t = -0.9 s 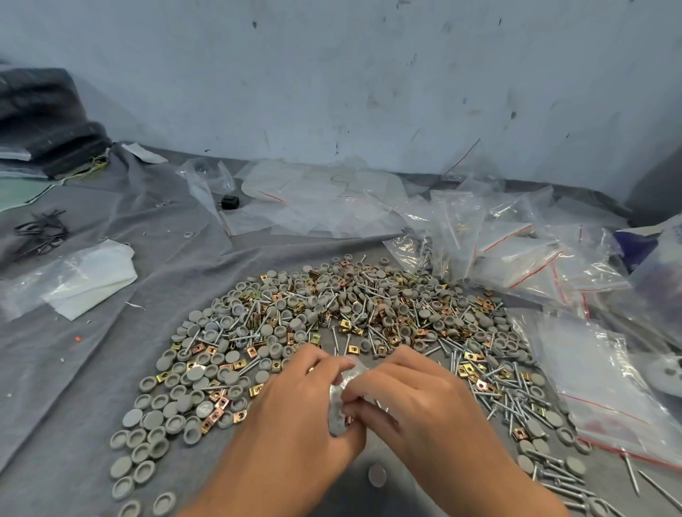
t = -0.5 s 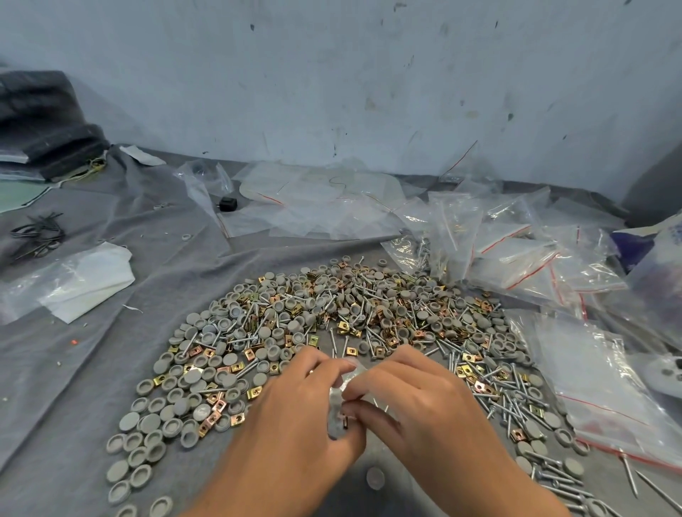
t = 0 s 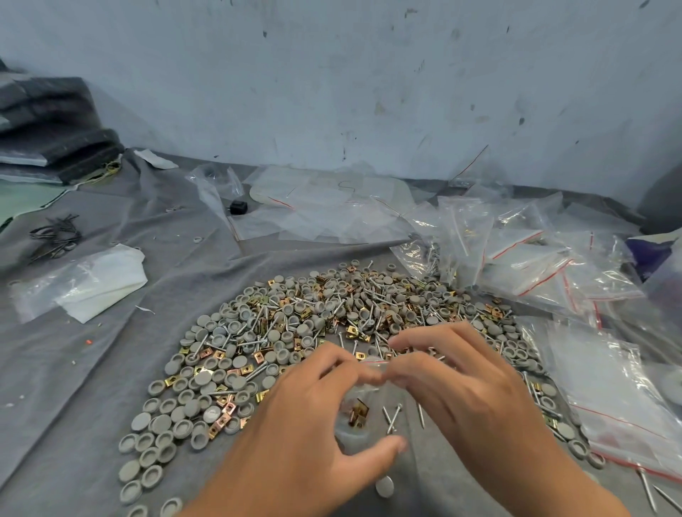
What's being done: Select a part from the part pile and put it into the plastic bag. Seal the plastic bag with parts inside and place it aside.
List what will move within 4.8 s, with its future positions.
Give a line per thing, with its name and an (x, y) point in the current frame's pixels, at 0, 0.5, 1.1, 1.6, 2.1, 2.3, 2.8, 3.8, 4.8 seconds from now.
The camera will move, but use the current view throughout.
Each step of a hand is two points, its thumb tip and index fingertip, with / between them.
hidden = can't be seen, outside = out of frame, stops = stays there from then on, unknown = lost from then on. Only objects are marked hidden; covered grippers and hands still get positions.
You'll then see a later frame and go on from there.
small clear zip bag with hardware parts: (360, 410) (374, 403) (370, 408) (370, 404) (369, 406) (369, 409) (360, 398) (381, 409) (435, 199)
left hand: (407, 446)/(397, 385) (345, 356)/(325, 325) (366, 369)/(326, 321) (375, 381)/(339, 338) (383, 372)/(338, 337) (362, 369)/(327, 338) (366, 369)/(322, 337) (366, 379)/(299, 352) (315, 332)/(294, 303)
right hand: (398, 366)/(388, 368) (431, 342)/(444, 320) (403, 364)/(414, 321) (390, 372)/(407, 346) (389, 378)/(408, 339) (393, 375)/(411, 335) (401, 362)/(434, 331) (417, 376)/(447, 334) (486, 150)/(486, 154)

